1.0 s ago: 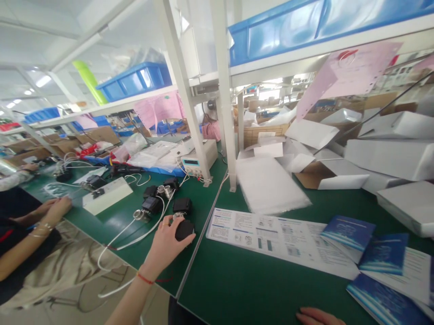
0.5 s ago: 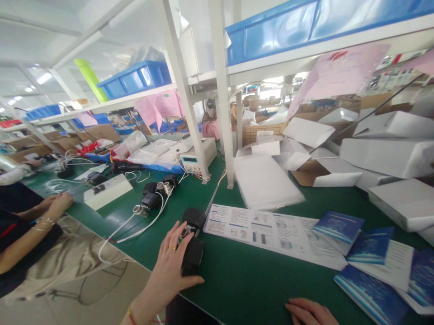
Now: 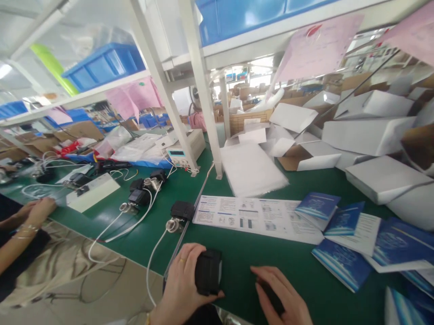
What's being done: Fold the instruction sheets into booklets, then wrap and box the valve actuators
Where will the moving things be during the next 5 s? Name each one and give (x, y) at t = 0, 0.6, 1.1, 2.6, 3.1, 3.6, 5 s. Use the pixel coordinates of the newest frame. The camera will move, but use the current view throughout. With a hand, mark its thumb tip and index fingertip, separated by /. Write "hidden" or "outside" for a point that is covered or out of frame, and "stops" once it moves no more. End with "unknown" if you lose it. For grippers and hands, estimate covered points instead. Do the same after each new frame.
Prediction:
black valve actuator with white cable: (208, 272) (243, 284) (245, 281) (245, 271) stops
left hand: (217, 292)/(204, 251) outside/(240, 260) (257, 319)/(240, 253) (228, 273)/(234, 269) (236, 273)/(244, 277) (236, 268)/(241, 274) (235, 266)/(240, 275)
right hand: (259, 285)/(250, 272) (249, 316)/(245, 257) (251, 310)/(248, 256) (239, 283)/(246, 245) (237, 284)/(244, 250) (239, 285)/(244, 250) (239, 287)/(245, 248)

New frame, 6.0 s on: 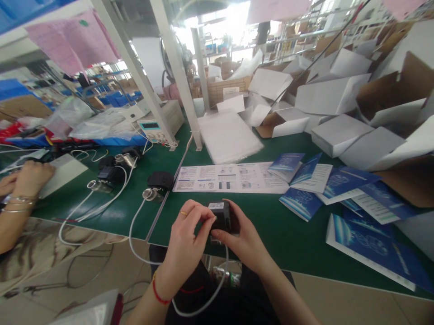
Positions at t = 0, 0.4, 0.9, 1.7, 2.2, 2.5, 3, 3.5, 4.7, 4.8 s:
black valve actuator with white cable: (220, 218) (220, 218) (221, 218) (218, 219) (234, 222) (252, 227) (237, 218) (206, 223) stops
left hand: (208, 215)/(212, 222) (207, 215)/(212, 221) (207, 215)/(212, 222) (212, 215)/(207, 213) (193, 214)/(197, 220) (195, 214)/(197, 225) (200, 218)/(201, 229) (199, 226)/(199, 207) (214, 231)/(206, 205) (214, 222)/(206, 204)
right hand: (213, 231)/(220, 202) (213, 230)/(221, 202) (212, 231)/(220, 202) (213, 230)/(221, 202) (246, 219)/(234, 217) (260, 214)/(229, 210) (250, 209)/(229, 216) (204, 240)/(215, 202) (238, 228)/(221, 232) (226, 242)/(218, 232)

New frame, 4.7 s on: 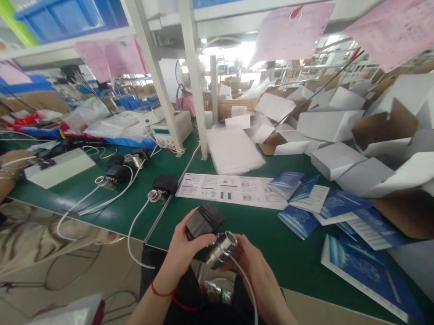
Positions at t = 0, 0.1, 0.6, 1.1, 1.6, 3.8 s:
black valve actuator with white cable: (209, 229) (208, 226) (221, 228) (208, 224) (195, 236) hidden
left hand: (216, 236)/(209, 211) (216, 228)/(208, 210) (228, 232)/(222, 206) (211, 218)/(200, 206) (190, 223)/(191, 213) (236, 169)/(233, 166)
right hand: (238, 236)/(221, 239) (227, 248)/(219, 239) (234, 244)/(227, 237) (214, 272)/(210, 280) (202, 273)/(203, 285) unknown

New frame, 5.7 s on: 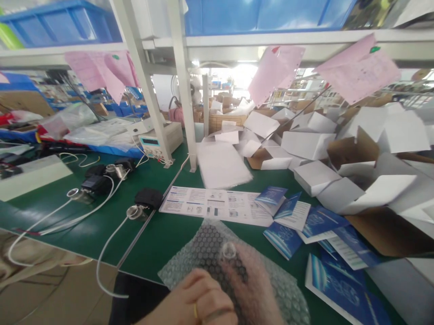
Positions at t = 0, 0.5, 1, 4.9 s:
black valve actuator with white cable: (222, 264) (222, 258) (221, 256) (205, 290)
bubble wrap sheet: (227, 269) (235, 264) (237, 260) (205, 288)
right hand: (226, 258)/(224, 248) (238, 258)/(235, 248) (243, 290)/(229, 286) (226, 279)/(210, 263)

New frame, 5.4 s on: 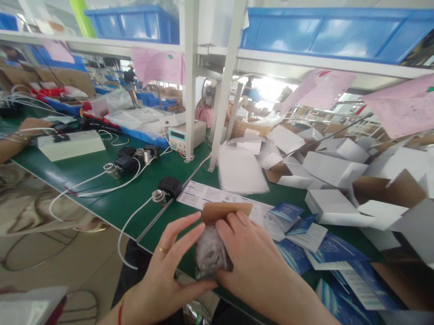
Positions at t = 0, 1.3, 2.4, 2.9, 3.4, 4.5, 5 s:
black valve actuator with white cable: (212, 255) (229, 238) (221, 243) (219, 254) (218, 258) hidden hidden
bubble wrap sheet: (212, 252) (228, 234) (220, 240) (218, 250) (218, 255) hidden hidden
small white cardboard box: (220, 239) (226, 233) (222, 238) (221, 246) (220, 253) (222, 254) (220, 261)
left hand: (209, 263)/(208, 228) (240, 271)/(243, 255) (240, 274)/(242, 258) (186, 264)/(195, 265) (201, 242)/(202, 226) (215, 262)/(216, 259) (211, 295)/(227, 250)
right hand: (221, 261)/(216, 241) (245, 266)/(256, 214) (225, 267)/(228, 227) (224, 289)/(231, 237) (246, 250)/(238, 239) (225, 271)/(217, 246) (220, 286)/(214, 254)

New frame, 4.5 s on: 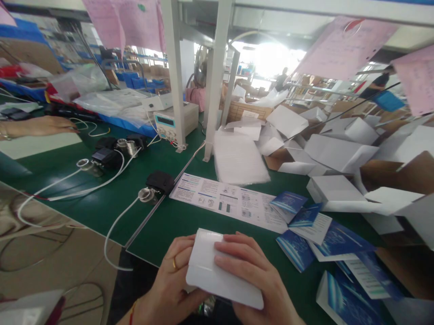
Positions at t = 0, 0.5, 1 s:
left hand: (214, 279)/(215, 275) (211, 323)/(228, 266) (211, 290)/(235, 274)

